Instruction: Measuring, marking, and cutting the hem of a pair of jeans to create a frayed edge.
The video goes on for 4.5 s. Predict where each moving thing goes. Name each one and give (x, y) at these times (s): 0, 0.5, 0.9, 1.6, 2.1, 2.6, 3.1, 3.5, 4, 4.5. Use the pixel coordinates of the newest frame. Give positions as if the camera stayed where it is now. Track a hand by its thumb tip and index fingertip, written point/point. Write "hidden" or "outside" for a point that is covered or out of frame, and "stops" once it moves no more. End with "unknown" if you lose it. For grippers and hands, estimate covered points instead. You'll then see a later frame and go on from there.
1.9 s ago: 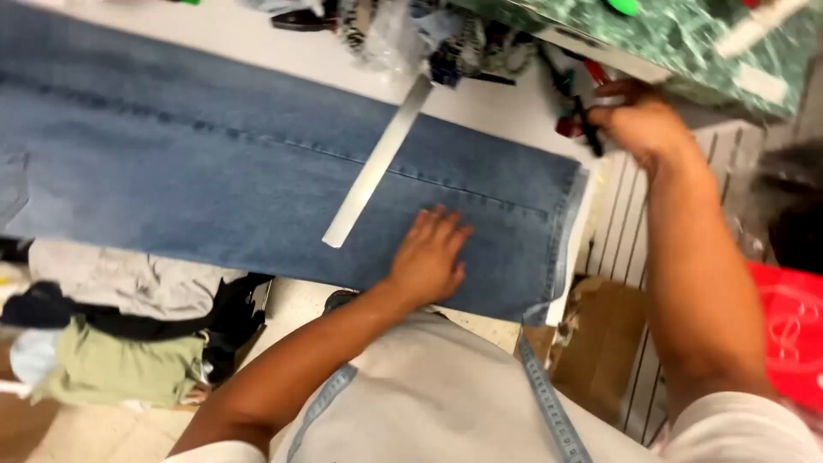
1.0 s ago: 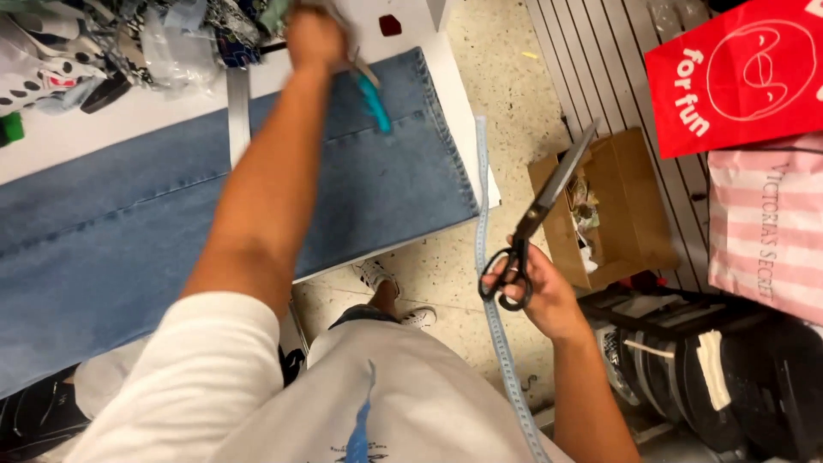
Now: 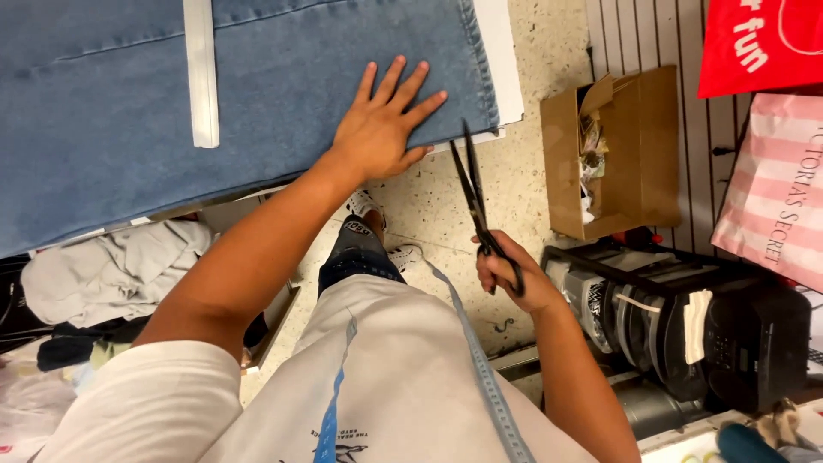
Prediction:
black tailor's shears: (481, 221) (468, 175) (466, 176) (467, 175) (466, 194) (463, 174) (458, 176) (458, 190) stops
blue jeans: (167, 103) (167, 103) (167, 103) (191, 141) (186, 157) stops
left hand: (429, 151)/(445, 93) (425, 155)/(430, 75) (427, 154)/(427, 72) (423, 163)/(418, 77) (428, 178)/(417, 97) (424, 69)/(408, 14) (426, 94)/(413, 38) (427, 108)/(414, 53) (427, 131)/(415, 71) (432, 114)/(419, 49)
right hand: (486, 258)/(471, 242) (458, 216)/(458, 202) (456, 215)/(459, 205) (451, 217)/(459, 204) (450, 237)/(460, 228) (446, 216)/(454, 209) (440, 216)/(443, 200) (444, 238)/(450, 235) (437, 238)/(444, 222) (433, 233)/(443, 212)

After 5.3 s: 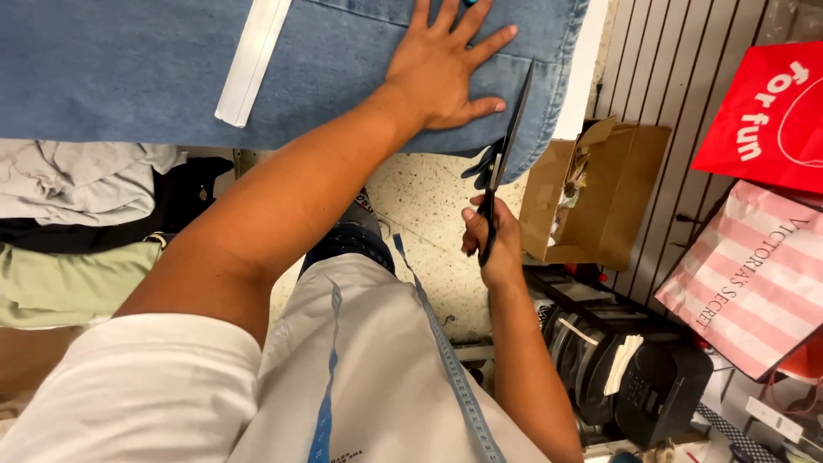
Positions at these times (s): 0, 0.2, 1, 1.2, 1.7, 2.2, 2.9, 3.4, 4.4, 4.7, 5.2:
black tailor's shears: (498, 174) (491, 197) (493, 187) (495, 167) (489, 185) (490, 182) (493, 166) (502, 136) (502, 118) (507, 103) (511, 98)
left hand: (506, 104)/(515, 24) (499, 124)/(510, 45) (495, 146)/(504, 67) (493, 145)/(506, 63) (489, 160)/(500, 79) (489, 156)/(497, 70) (490, 154)/(495, 68) (485, 155)/(492, 68) (476, 125)/(479, 50) (470, 115)/(477, 44) (457, 115)/(474, 46)
right hand: (465, 210)/(471, 205) (458, 240)/(466, 235) (466, 228)/(468, 211) (467, 205)/(468, 192) (457, 231)/(459, 217) (459, 231)/(465, 225) (461, 218)/(465, 213) (469, 175)/(470, 174) (463, 171)/(471, 169) (475, 148)/(474, 149) (475, 154)/(481, 147)

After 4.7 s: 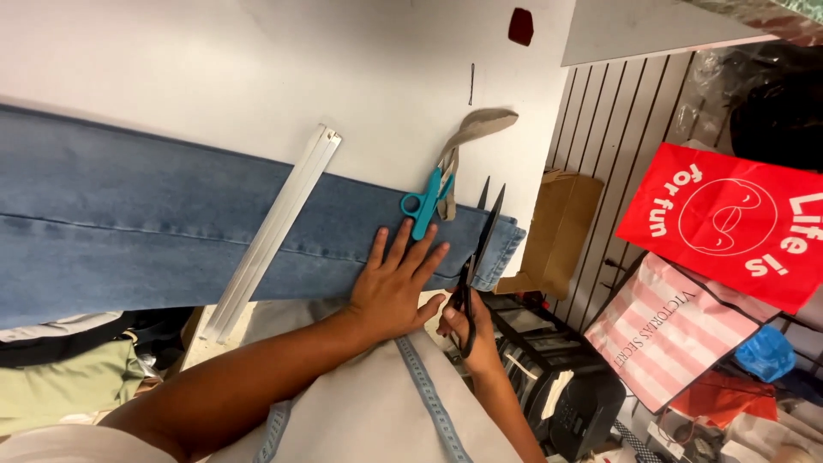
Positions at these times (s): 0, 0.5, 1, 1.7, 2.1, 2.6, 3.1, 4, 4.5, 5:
black tailor's shears: (471, 268) (474, 264) (470, 274) (488, 267) (532, 227) outside (531, 33) stops
teal thread snips with strap: (427, 202) (427, 202) (430, 159) (417, 48) (417, 48) (417, 48) (417, 48) (417, 48) (369, 13) hidden
blue jeans: (206, 225) (206, 225) (206, 225) (206, 225) (206, 225) (206, 225) (206, 225) (13, 157) (30, 146) (30, 146)
white ruler strip: (274, 233) (274, 233) (274, 233) (274, 233) (274, 233) (274, 233) (274, 233) (263, 167) (267, 219) (267, 219)
denim hem band: hidden hidden (505, 254) (515, 254) (460, 215) (290, 91) (278, 46) (322, 132) (317, 118) (315, 123)
denim hem band: hidden hidden hidden hidden hidden (108, 95) (59, 71) (180, 151) (173, 127) (172, 128)
left hand: (442, 296)/(449, 244) (431, 289)/(446, 241) (430, 250)/(435, 204) (512, 262)/(518, 227) (420, 154)/(406, 125) (224, 132)/(211, 92) (215, 70)/(193, 44) (298, 231)/(261, 158) (257, 166)/(249, 150) (249, 170)/(242, 150)
right hand: (444, 307)/(443, 291) (444, 306)/(449, 298) (445, 308)/(463, 280) (463, 305)/(475, 275) (506, 285)/(522, 250) (496, 60)/(503, 35) (395, 143)/(435, 98) outside (367, 40)/outside outside

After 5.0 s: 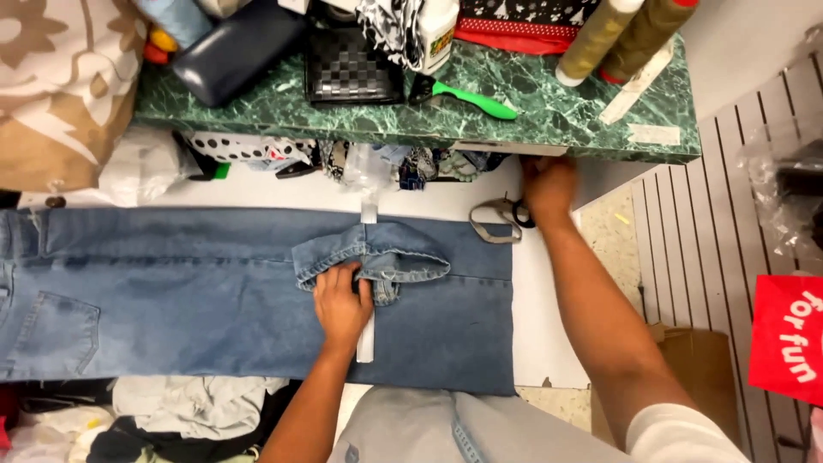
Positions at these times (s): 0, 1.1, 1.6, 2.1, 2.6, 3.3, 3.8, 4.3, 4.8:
denim hem band: (401, 253) (408, 262) (500, 282) (560, 394) (513, 331) (476, 328) (433, 315) stops
denim hem band: (328, 260) (369, 290) stops
red-tipped craft knife: hidden (557, 243) hidden hidden hidden hidden (455, 284) (469, 300) (466, 309)
left hand: (362, 281)/(360, 268) (345, 276)/(345, 242) (509, 255)/(486, 280) (476, 398)/(497, 414) (489, 327)/(480, 311) (418, 309)/(422, 314) (417, 310)/(418, 311) (408, 308)/(418, 312) (407, 314)/(416, 319)
right hand: (525, 162)/(534, 167) (517, 245)/(518, 242) (532, 317)/(549, 267) (606, 343)/(593, 348) (559, 340)/(555, 312) (565, 334)/(555, 334) (435, 300)/(442, 282) (440, 300)/(435, 301) (436, 310)/(433, 312)

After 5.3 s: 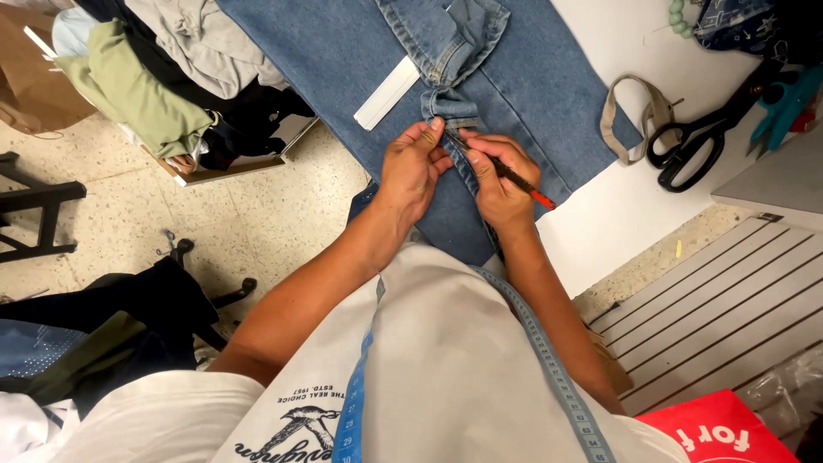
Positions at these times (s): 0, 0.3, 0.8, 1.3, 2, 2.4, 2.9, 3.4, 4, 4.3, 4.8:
denim hem band: (459, 152) (463, 153) (469, 152) (469, 154) (486, 176) (489, 180) (507, 220) (513, 210) (506, 217) (512, 236) (583, 243)
red-tipped craft knife: (507, 172) (521, 170) (531, 165) (523, 170) (551, 206) (561, 212) (597, 261) (601, 248) (589, 289) (583, 285) (605, 296)
left hand: (438, 118)/(443, 131) (444, 116)/(448, 130) (449, 111)/(452, 126) (451, 108)/(455, 124) (468, 105)/(474, 119) (487, 183)/(485, 197) (516, 223)/(524, 213) (527, 223)/(586, 177) (510, 251)/(515, 250) (506, 276)/(556, 240) (568, 257)/(649, 202)
right hand: (470, 147)/(469, 143) (481, 142)/(477, 138) (491, 137)/(487, 133) (477, 141)/(478, 137) (500, 194)/(496, 190) (511, 197)/(508, 189) (560, 225)/(537, 201) (587, 220)/(581, 193) (559, 252)/(551, 236) (573, 256)/(560, 236) (601, 271)/(594, 253)

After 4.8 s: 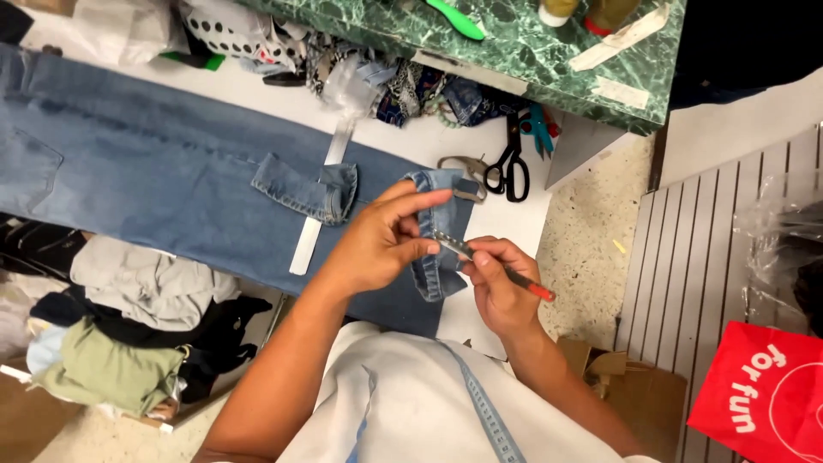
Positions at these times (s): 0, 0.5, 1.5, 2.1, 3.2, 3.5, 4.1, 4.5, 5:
denim hem band: (437, 234) (445, 242) (470, 259) (459, 265) (440, 257) (440, 266) (429, 261) (448, 264) (448, 258)
red-tipped craft knife: (496, 268) (500, 263) (516, 260) (504, 298) (499, 265) (501, 284) (507, 282) (511, 268) (500, 278)
left hand: (438, 248)/(446, 193) (438, 228)/(431, 179) (466, 272)/(476, 222) (454, 275)/(465, 222) (437, 285)/(439, 231) (444, 280)/(447, 217) (437, 264)/(447, 249) (458, 288)/(459, 230) (438, 282)/(456, 224)
right hand: (481, 253)/(471, 247) (478, 247)/(470, 248) (495, 244)/(480, 236) (491, 284)/(478, 280) (476, 255)/(466, 251) (472, 269)/(463, 262) (484, 269)/(474, 267) (488, 252)/(478, 247) (478, 262)/(470, 256)

